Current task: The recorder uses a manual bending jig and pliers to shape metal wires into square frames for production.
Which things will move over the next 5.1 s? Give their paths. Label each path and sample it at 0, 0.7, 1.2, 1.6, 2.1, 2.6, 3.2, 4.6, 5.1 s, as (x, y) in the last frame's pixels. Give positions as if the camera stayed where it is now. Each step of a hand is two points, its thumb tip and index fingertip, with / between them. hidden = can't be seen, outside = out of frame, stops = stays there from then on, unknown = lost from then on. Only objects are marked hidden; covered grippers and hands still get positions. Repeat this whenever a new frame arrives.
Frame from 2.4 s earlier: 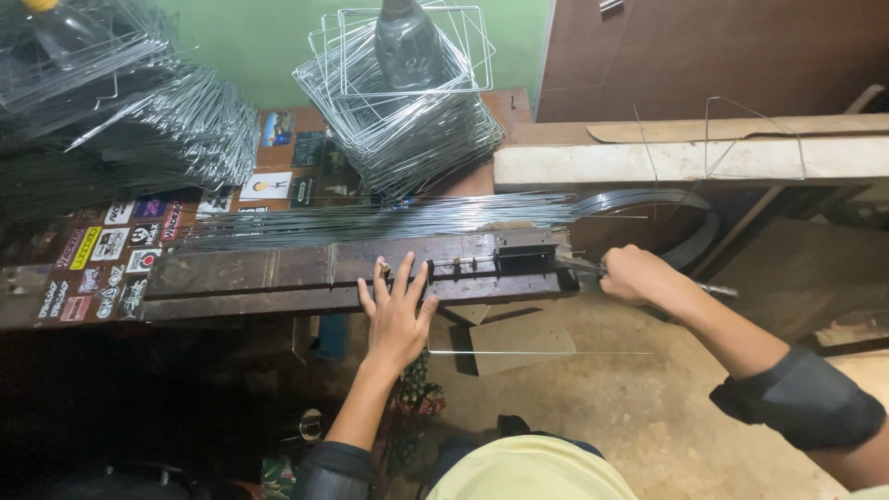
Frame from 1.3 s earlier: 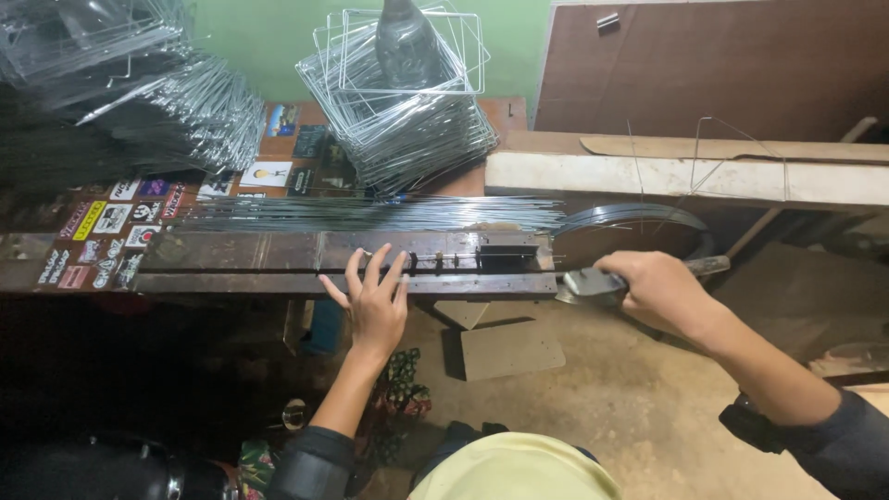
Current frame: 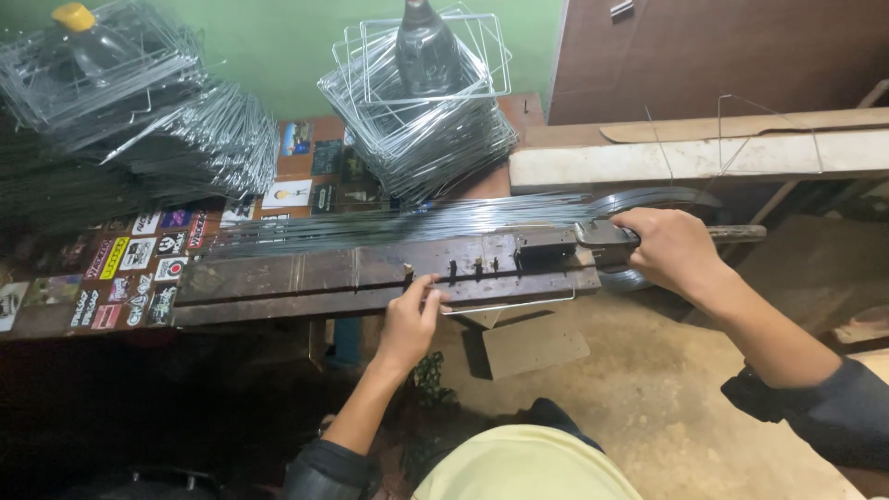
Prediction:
metal wire bent into a square frame: (489, 306) (481, 348) (483, 351) (483, 350) (486, 351) stops
long metal bending tool: (671, 236) (664, 253) (662, 255) (659, 254) (658, 255) (672, 232) (643, 191) (587, 185) (609, 197)
left hand: (436, 292)/(438, 276) (446, 320)/(444, 281) (444, 318)/(436, 284) (449, 298)/(445, 271) (450, 296)/(443, 268) (455, 306)/(440, 267) (452, 298)/(443, 269) (445, 287)/(439, 268) (443, 286)/(438, 269)
right hand: (639, 246)/(617, 220) (632, 258)/(617, 243) (626, 258)/(613, 241) (622, 255)/(612, 239) (622, 255)/(610, 245) (644, 242)/(634, 230) (625, 229)/(624, 224) (593, 223)/(589, 219) (600, 229)/(604, 225)

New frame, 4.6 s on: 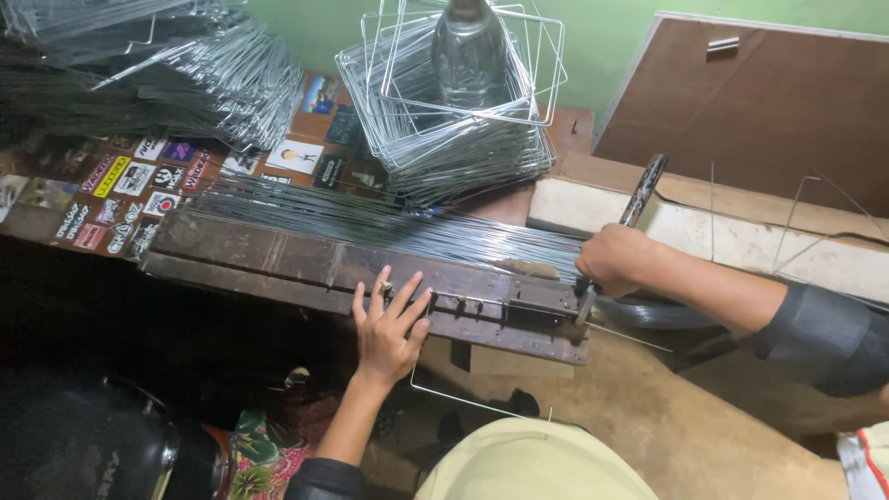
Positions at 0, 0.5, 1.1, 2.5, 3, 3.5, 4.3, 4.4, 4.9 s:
metal wire bent into a square frame: (458, 399) (458, 398) (455, 396) (464, 384) (468, 390) (465, 392) (467, 372) (466, 375) (457, 386)
long metal bending tool: (621, 236) (642, 257) (671, 295) (671, 355) (668, 355) (623, 375) (618, 384) (614, 378) (584, 320)
left hand: (428, 318)/(428, 292) (426, 317)/(427, 292) (425, 317)/(428, 291) (426, 311)/(426, 287) (427, 314)/(428, 287) (429, 318)/(426, 289) (445, 331)/(446, 294) (456, 350)/(460, 315) (402, 341)/(428, 313)
right hand: (614, 282)/(612, 275) (620, 290)/(626, 286) (633, 315)/(646, 317) (624, 342)/(640, 344) (624, 347)/(623, 340) (579, 366)/(590, 370) (570, 375)/(562, 362) (592, 379)/(558, 350) (555, 332)/(557, 301)

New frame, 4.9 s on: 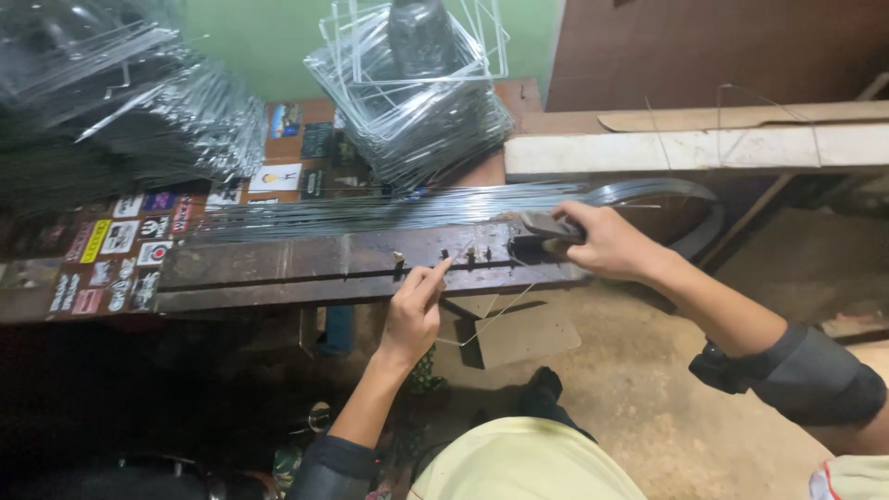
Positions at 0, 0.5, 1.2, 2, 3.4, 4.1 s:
metal wire bent into a square frame: (489, 319) (464, 331) (459, 313) (496, 253) (582, 315) (557, 311)
long metal bending tool: (581, 233) (542, 208) (535, 202) (556, 199) stops
left hand: (430, 296)/(448, 261) (405, 298)/(408, 270) (399, 292)/(410, 261) (437, 253)/(435, 229) (528, 266)/(529, 272) (500, 255)/(502, 256)
right hand: (560, 246)/(554, 220) (522, 222)/(519, 202) (529, 196)/(521, 180) (572, 260)/(565, 201) (600, 266)/(580, 244) (600, 275)/(582, 249)

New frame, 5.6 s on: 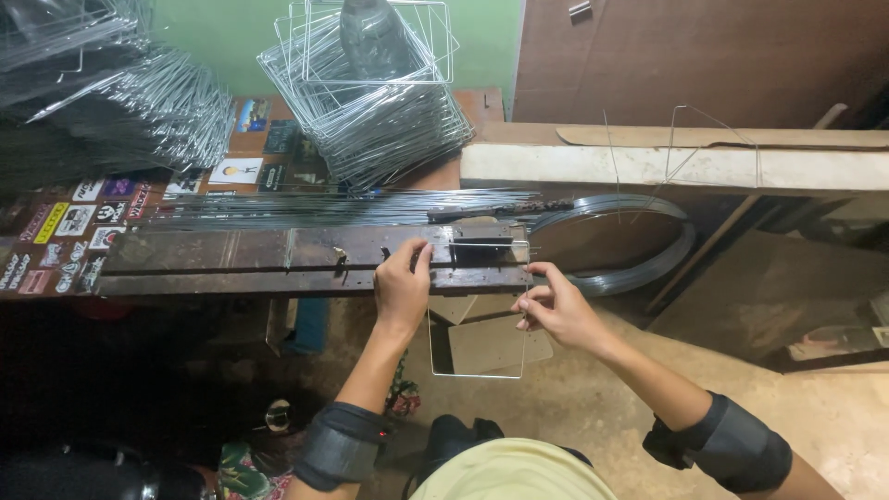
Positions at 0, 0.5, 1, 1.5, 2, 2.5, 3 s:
left hand: (428, 246)/(422, 241) (429, 246)/(429, 236) (436, 255)/(417, 223) (432, 256)/(425, 231) (432, 260)/(424, 246) stops
right hand: (524, 300)/(524, 274) (524, 294)/(525, 269) (524, 291)/(524, 263) (523, 288)/(524, 262) (527, 289)/(527, 262) (526, 290)/(523, 257) (508, 298)/(498, 264)

